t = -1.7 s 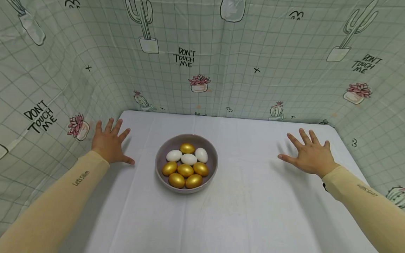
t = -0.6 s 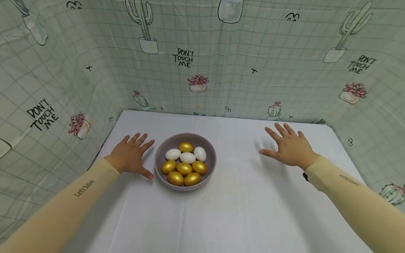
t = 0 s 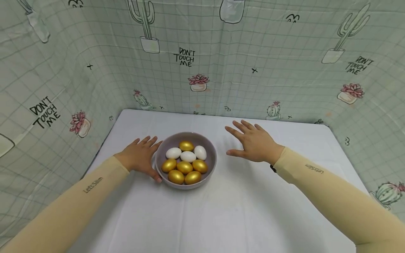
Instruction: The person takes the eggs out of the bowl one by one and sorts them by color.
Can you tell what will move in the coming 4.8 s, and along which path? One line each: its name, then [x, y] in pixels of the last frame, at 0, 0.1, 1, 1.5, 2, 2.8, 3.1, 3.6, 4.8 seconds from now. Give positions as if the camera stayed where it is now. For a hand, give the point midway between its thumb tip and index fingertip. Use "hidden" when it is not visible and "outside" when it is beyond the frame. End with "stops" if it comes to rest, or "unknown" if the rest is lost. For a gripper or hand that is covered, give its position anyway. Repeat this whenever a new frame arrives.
golden egg: [185, 167] [185, 167] [184, 166] [184, 168] [183, 166] [229, 137] [235, 143] stops
right hand: [228, 140] [222, 141] [188, 162] [183, 166] [184, 165] [227, 138] [234, 143] [233, 144] [240, 133]

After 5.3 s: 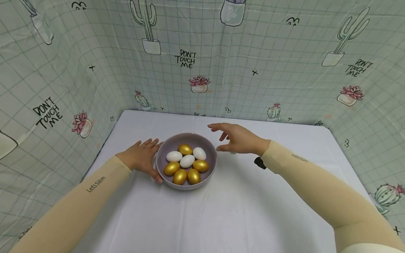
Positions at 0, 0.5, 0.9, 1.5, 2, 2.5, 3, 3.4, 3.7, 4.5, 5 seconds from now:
golden egg: [194, 176] [194, 176] [194, 176] [193, 175] [193, 173] [197, 161] [231, 138] [252, 137] [252, 141] [247, 145] [248, 145]
right hand: [214, 138] [194, 156] [192, 169] [194, 176] [192, 173] [197, 158] [230, 139] [251, 136] [251, 140] [246, 144] [246, 144]

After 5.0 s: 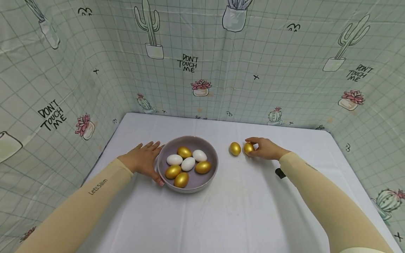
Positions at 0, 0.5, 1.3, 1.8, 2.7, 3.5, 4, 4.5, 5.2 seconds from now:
golden egg: [202, 167] [202, 167] [202, 167] [202, 168] [196, 173] [193, 174] [201, 158] [243, 142] [263, 147]
right hand: [247, 147] [252, 144] [224, 135] [202, 164] [194, 172] [193, 175] [202, 158] [242, 143] [262, 146]

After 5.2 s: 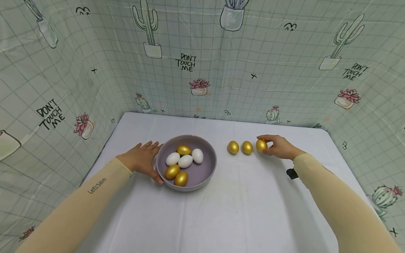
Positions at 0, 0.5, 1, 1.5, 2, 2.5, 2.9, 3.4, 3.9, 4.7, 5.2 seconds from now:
golden egg: [184, 150] [184, 150] [184, 150] [184, 150] [184, 150] [184, 150] [184, 151] [188, 153] [189, 156] [189, 151] [214, 143]
right hand: [260, 145] [257, 146] [257, 145] [264, 142] [241, 131] [194, 146] [187, 155] [191, 156] [189, 156] [189, 152] [214, 144]

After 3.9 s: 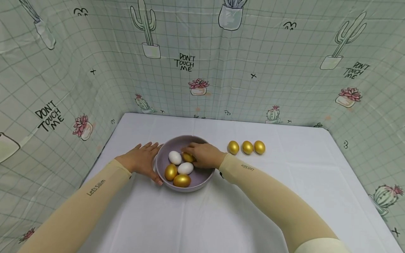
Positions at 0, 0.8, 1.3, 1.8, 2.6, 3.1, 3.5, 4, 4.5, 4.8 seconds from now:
golden egg: [188, 157] [188, 152] [213, 143] [258, 139] [273, 144] [273, 147] stops
right hand: [188, 156] [188, 152] [213, 144] [256, 140] [271, 144] [269, 146] [269, 146] [270, 146] [275, 144] [276, 133]

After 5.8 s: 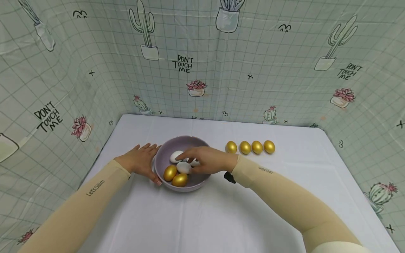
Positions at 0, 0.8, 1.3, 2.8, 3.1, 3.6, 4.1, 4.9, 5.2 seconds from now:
golden egg: [180, 180] [182, 181] [185, 174] [187, 169] [189, 169] [190, 166] [206, 157] [261, 143] [274, 141]
right hand: [185, 165] [184, 179] [185, 171] [186, 169] [187, 169] [188, 167] [205, 158] [257, 144] [271, 142]

